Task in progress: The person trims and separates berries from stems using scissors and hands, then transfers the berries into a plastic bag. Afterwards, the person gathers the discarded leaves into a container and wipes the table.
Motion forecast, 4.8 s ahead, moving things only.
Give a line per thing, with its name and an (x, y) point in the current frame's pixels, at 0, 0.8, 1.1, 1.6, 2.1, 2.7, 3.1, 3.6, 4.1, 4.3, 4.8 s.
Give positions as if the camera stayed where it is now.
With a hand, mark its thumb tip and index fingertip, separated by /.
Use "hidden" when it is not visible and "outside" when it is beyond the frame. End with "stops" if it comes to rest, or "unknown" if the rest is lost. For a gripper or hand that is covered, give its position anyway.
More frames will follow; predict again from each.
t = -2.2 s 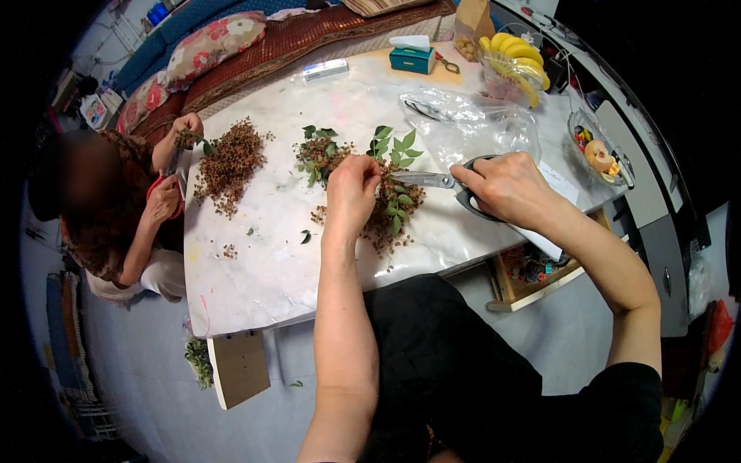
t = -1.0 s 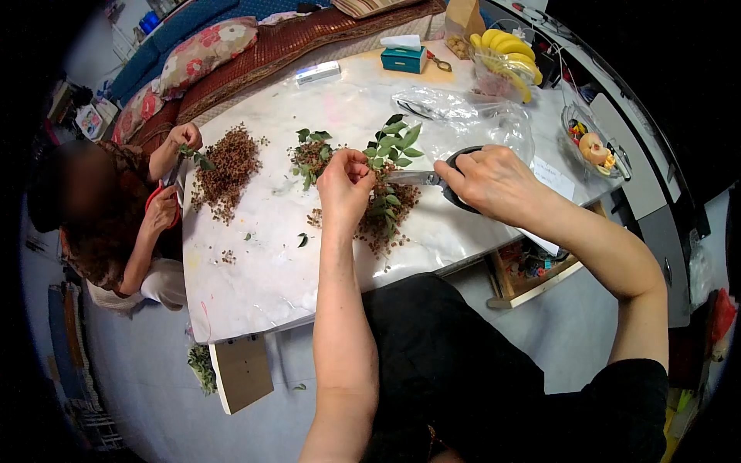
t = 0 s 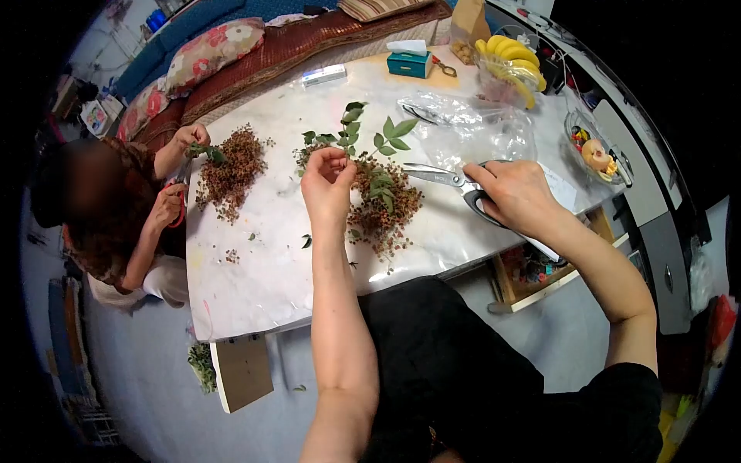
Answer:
large gray-handled scissors: (465, 182) (444, 202) (440, 201) (439, 203) (433, 203) (451, 222) (456, 214) (460, 210) (453, 211) stops
berry sprig with long leafy shoots: (368, 148) (365, 145) (373, 146) (381, 150) (373, 143) (325, 140) (176, 264) hidden hidden hidden hidden
left hand: (353, 165)/(343, 153) (355, 164)/(344, 148) (360, 167)/(349, 146) (365, 169)/(355, 148) (362, 167)/(352, 152) (327, 168)/(315, 158) (186, 294)/(176, 288) (193, 374)/(182, 374) outside outside (300, 194)/(298, 189)
right hand: (489, 196)/(474, 172) (460, 210)/(448, 216) (453, 210)/(447, 216) (448, 212)/(450, 220) (441, 215)/(440, 220) (448, 235)/(444, 223) (454, 218)/(455, 221) (457, 212)/(460, 215) (454, 219)/(450, 218) (453, 222)/(449, 214) (453, 225)/(449, 214)

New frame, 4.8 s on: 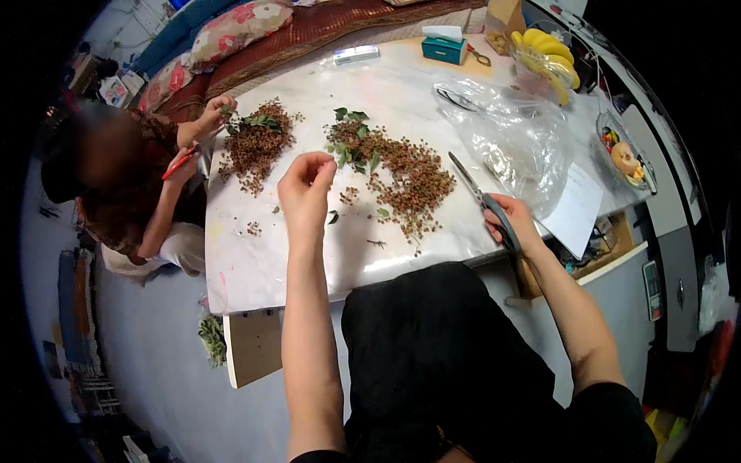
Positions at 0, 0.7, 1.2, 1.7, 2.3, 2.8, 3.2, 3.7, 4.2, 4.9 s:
large gray-handled scissors: (484, 200) (484, 201) (484, 201) (484, 200) (489, 195) (476, 218) (466, 219) (466, 220) (474, 204) (474, 208)
berry sprig with small leaves: (351, 130) (353, 132) (352, 132) (342, 144) (385, 134) (406, 154) (413, 158) (417, 156) (420, 154) (418, 161)
left hand: (334, 167)/(331, 162) (351, 164)/(348, 146) (341, 138)/(339, 134) (317, 130)/(317, 124) (358, 135)/(359, 130) (376, 153)/(380, 144) (391, 156)/(395, 148) (401, 158)/(400, 153) stops
right hand: (484, 213)/(480, 201) (485, 216)/(480, 200) (484, 215)/(480, 200) (484, 214)/(480, 200) (491, 218)/(482, 199) (487, 246)/(469, 216) (474, 240)/(461, 222) (472, 241)/(460, 222) (485, 229)/(480, 198) (490, 230)/(485, 197)

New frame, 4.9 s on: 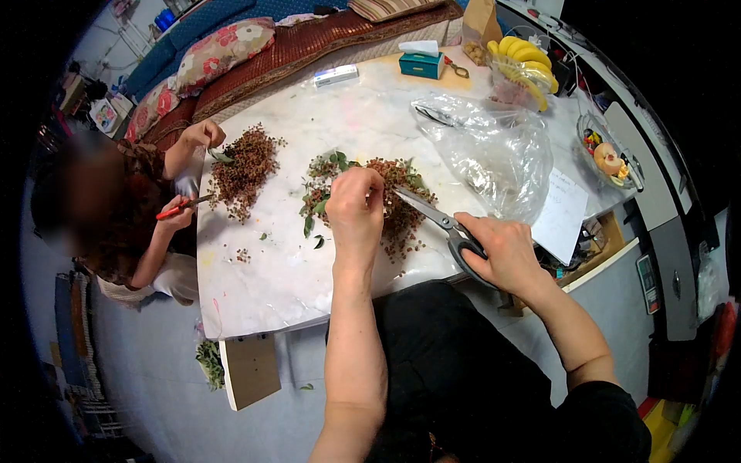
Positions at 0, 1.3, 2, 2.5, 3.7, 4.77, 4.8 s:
large gray-handled scissors: (453, 227) (452, 221) (458, 222) (457, 223) (469, 221) (453, 194) (452, 195)
berry sprig with small leaves: (394, 185) (396, 187) (393, 195) (391, 203) stops
right hand: (470, 248)/(463, 215) (463, 239)/(457, 215) (470, 239)/(462, 217) (468, 241)/(459, 218) (472, 240)/(466, 222) (476, 211)/(470, 194) (475, 210)/(469, 193)

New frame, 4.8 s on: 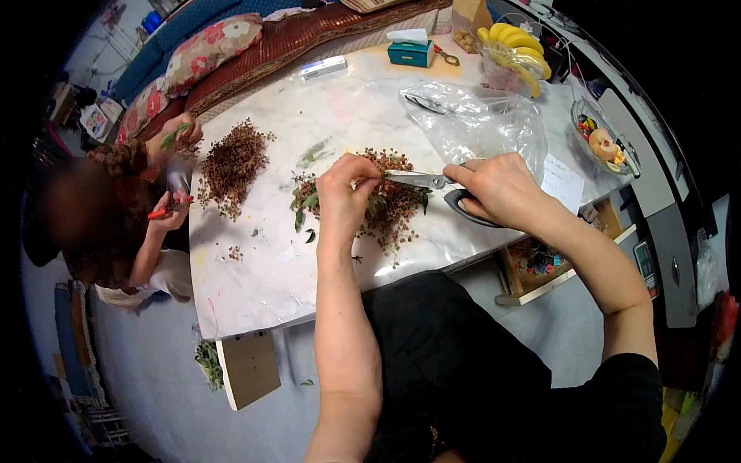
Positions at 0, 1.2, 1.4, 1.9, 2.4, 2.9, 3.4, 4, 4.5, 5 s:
large gray-handled scissors: (443, 183) (442, 175) (454, 167) (462, 183) (463, 184) (461, 188) (459, 191) (459, 180) (464, 203) (464, 190)
berry sprig with small leaves: (377, 194) (374, 188) (366, 181) (372, 182) (371, 188) (372, 189) (379, 193) (368, 187) (341, 190) (201, 338)
left hand: (372, 181)/(374, 171) (362, 172)/(360, 167) (349, 166)/(347, 161) (360, 176)/(355, 169) (361, 182)/(352, 174) (365, 184)/(353, 176) (372, 185)/(359, 177) (355, 171)/(348, 160) (321, 176)/(314, 164) (189, 325)/(184, 321)
right hand: (468, 198)/(461, 180) (466, 178)/(457, 168) (471, 175)/(462, 156) (472, 195)/(467, 196) (478, 199)/(476, 201) (479, 202)/(468, 204) (481, 201)/(463, 207) (467, 197)/(462, 197) (467, 217)/(471, 198) (469, 203)/(465, 184)

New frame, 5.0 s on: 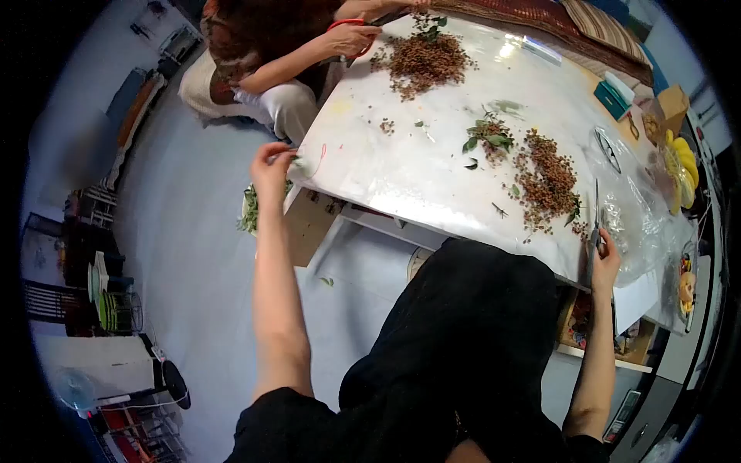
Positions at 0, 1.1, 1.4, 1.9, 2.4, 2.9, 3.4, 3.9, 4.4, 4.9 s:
large gray-handled scissors: (596, 231) (610, 237) (610, 236) (607, 237) (608, 236) (607, 236) (605, 227) (587, 214) (578, 210) (572, 206)
dark green leaf piece: (573, 210) (584, 207) (433, 122) hidden hidden hidden hidden hidden hidden hidden
berry sprig with drooping leaves: (490, 135) (490, 135) (490, 135) (490, 135) (494, 136) (509, 100) (563, 160) (568, 171) (569, 177) (563, 180)
left hand: (289, 154)/(286, 146) (593, 194)/(592, 191) (415, 98)/(417, 93) (367, 115)/(367, 104) (481, 110)/(480, 109) (487, 79)/(486, 77) (546, 126)/(544, 125) (560, 141)/(558, 138) (554, 139)/(548, 137) (550, 143)/(546, 144)
right hand: (593, 243)/(600, 228) (603, 242)/(607, 233) (602, 242)/(606, 233) (600, 243)/(606, 232) (601, 242)/(608, 233) (601, 243)/(607, 232) (608, 248)/(600, 226) (590, 225)/(577, 219) (577, 222)/(570, 217) (569, 218)/(564, 212)

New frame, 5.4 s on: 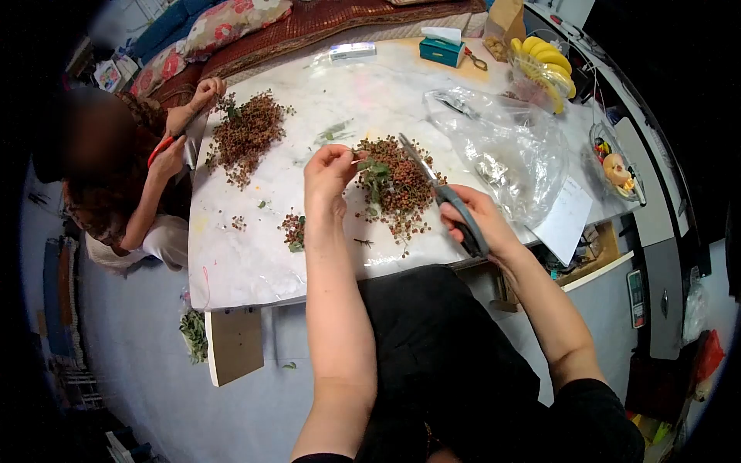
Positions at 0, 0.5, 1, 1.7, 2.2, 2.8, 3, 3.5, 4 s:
large gray-handled scissors: (440, 190) (467, 200) (471, 195) (468, 196) (470, 197) (440, 146) stops
berry sprig with drooping leaves: (373, 177) (198, 271) (177, 322) hidden hidden hidden hidden hidden hidden
small berry cluster with leaves: (294, 231) (294, 231) (294, 231) (294, 231) (294, 225) (404, 178) (415, 183) (417, 182) (418, 177)
left hand: (349, 150)/(349, 149) (170, 251)/(171, 251) (161, 310)/(161, 309) (273, 235)/(273, 224) (283, 230)/(284, 219) (387, 173)/(392, 166) (396, 184)/(400, 176) (409, 181)/(399, 169) (407, 181)/(406, 169)
right hand: (441, 207)/(434, 197) (466, 209)/(463, 203) (469, 203)/(470, 205) (466, 208)/(464, 202) (467, 209)/(465, 199) (425, 175)/(432, 147) (428, 165)/(439, 139) stops

